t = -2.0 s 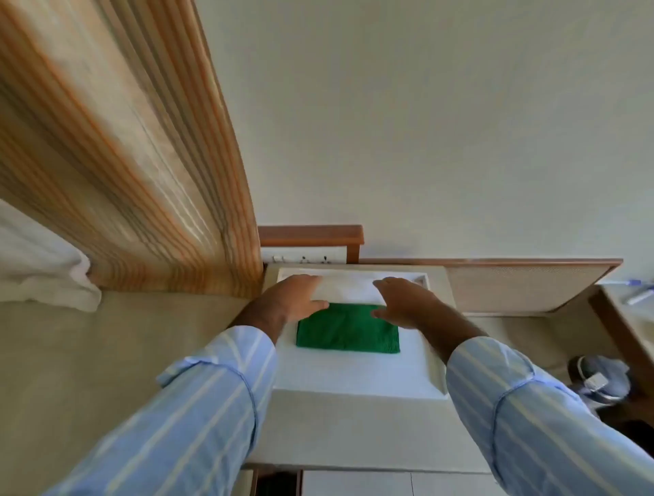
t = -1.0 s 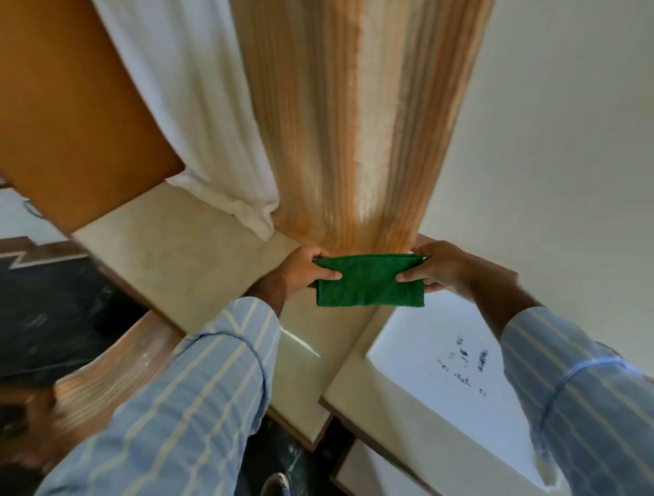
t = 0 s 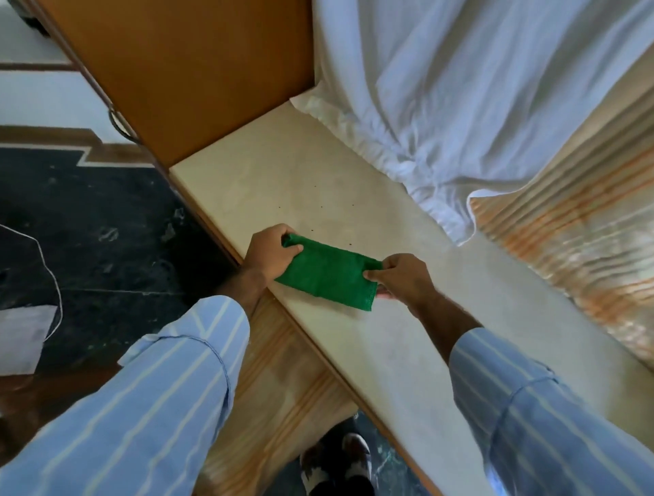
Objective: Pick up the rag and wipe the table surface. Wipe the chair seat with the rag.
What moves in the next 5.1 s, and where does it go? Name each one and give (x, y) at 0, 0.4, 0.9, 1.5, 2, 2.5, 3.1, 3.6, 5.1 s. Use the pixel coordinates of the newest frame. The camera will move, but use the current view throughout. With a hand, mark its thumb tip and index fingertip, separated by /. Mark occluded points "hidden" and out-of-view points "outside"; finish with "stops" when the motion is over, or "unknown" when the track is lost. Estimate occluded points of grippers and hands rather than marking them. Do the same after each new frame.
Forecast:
folded green rag: (328, 272) (318, 275) (296, 172) (294, 181) (313, 233) (352, 242) (332, 240) (329, 217) (225, 367)
left hand: (302, 248)/(297, 240) (340, 279)/(317, 256) (316, 172)/(295, 157) (310, 182)/(290, 166) (330, 239)/(315, 217) (371, 249)/(352, 227) (352, 242)/(331, 223) (350, 220)/(328, 202) (201, 375)/(194, 371)
right hand: (366, 276)/(377, 276) (385, 248)/(400, 234) (390, 244)/(403, 220) (398, 241)/(409, 219) (400, 241)/(409, 219) (401, 241)/(408, 218) (399, 241)/(408, 218) (398, 240)/(408, 220) (246, 356)/(249, 357)

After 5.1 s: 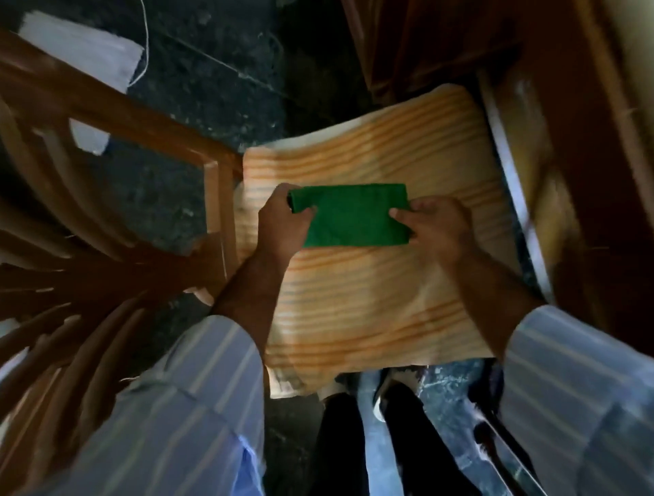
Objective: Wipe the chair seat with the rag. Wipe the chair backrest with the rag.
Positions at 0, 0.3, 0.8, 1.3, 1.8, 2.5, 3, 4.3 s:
folded green rag: (349, 215) (358, 184) (377, 160) (350, 364) (308, 180) (385, 404) (332, 235) (170, 111)
left hand: (313, 210)/(303, 197) (343, 179)/(321, 144) (388, 178)/(389, 151) (357, 381)/(366, 368) (313, 188)/(315, 163) (387, 387)/(390, 362) (359, 260)/(347, 222) outside
right hand: (388, 213)/(395, 218) (424, 184)/(447, 167) (441, 205)/(460, 175) (441, 204)/(460, 174) (441, 205)/(461, 175) (441, 205)/(461, 173) (407, 205)/(416, 187) (255, 97)/(259, 101)

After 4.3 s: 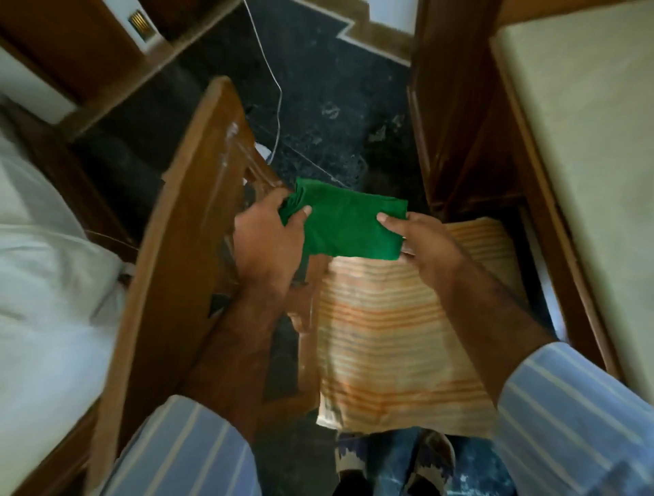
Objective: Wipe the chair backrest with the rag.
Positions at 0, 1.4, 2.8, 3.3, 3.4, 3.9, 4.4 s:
folded green rag: (345, 220) (240, 114) (226, 177) (230, 163) (248, 150) (280, 190) (288, 194)
left hand: (308, 203)/(291, 194) (162, 248)/(147, 193) (173, 226)/(146, 185) (154, 201)/(147, 183) (137, 240)/(141, 194) (257, 138)/(240, 104) (274, 156)/(268, 143)
right hand: (378, 218)/(379, 220) (226, 128)/(249, 102) (219, 192)/(229, 157) (219, 180)/(236, 147) (235, 157)/(254, 133) (280, 189)/(280, 167) (278, 186)/(284, 181)

